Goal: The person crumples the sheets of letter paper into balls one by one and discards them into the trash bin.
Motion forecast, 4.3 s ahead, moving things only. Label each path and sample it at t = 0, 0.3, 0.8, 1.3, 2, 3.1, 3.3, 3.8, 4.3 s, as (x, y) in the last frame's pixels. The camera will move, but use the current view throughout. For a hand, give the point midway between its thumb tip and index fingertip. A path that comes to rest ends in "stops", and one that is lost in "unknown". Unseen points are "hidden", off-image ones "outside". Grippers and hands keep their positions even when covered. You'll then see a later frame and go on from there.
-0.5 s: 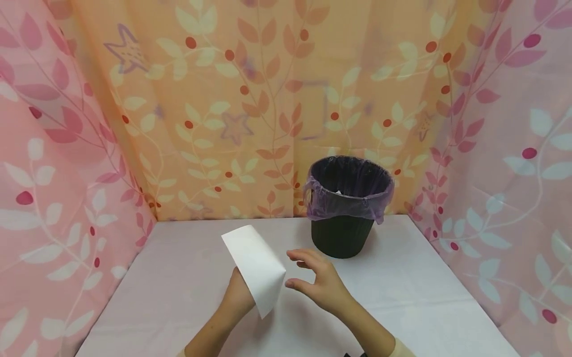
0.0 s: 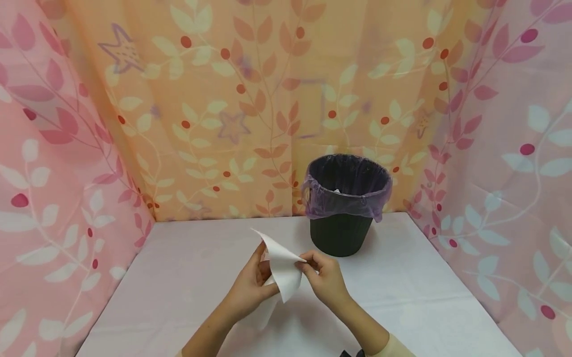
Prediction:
white patterned letter paper: (282, 266) (293, 257) (293, 254) (280, 262) (287, 245) (284, 274) (277, 267) (277, 272) (286, 275)
left hand: (276, 263) (272, 266) (276, 273) (269, 256) (278, 258) (286, 274) (277, 271) (278, 278) (283, 282)
right hand: (295, 265) (314, 247) (313, 250) (299, 262) (287, 270) (290, 278) (292, 268) (282, 273) (294, 269)

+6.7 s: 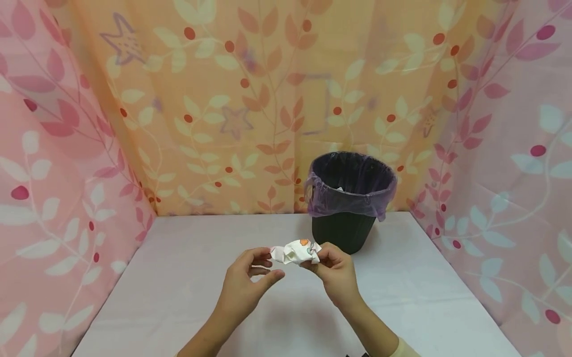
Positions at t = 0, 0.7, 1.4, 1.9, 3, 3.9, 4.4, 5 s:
white patterned letter paper: (296, 253) (279, 271) (284, 274) (283, 266) (286, 268) (286, 265) (310, 241) (323, 233)
left hand: (276, 263) (274, 268) (276, 274) (281, 271) (279, 272) (283, 265) (286, 220) (312, 179)
right hand: (305, 266) (283, 282) (283, 276) (292, 274) (290, 273) (296, 266) (320, 246) (335, 236)

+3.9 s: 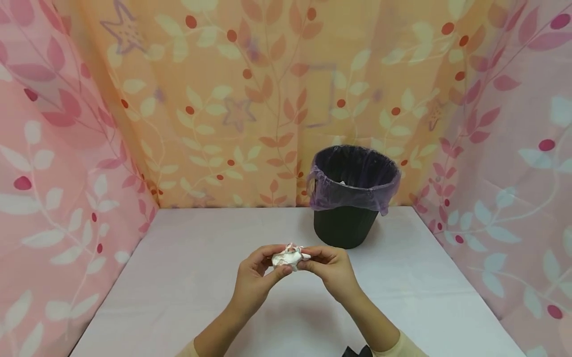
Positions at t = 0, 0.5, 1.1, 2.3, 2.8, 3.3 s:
white patterned letter paper: (289, 259) (312, 235) (325, 227) (363, 186) (371, 151) (372, 136)
left hand: (286, 259) (288, 214) (315, 174) unknown
right hand: (299, 261) (322, 241) (337, 231) (376, 188) (384, 150) (382, 131)

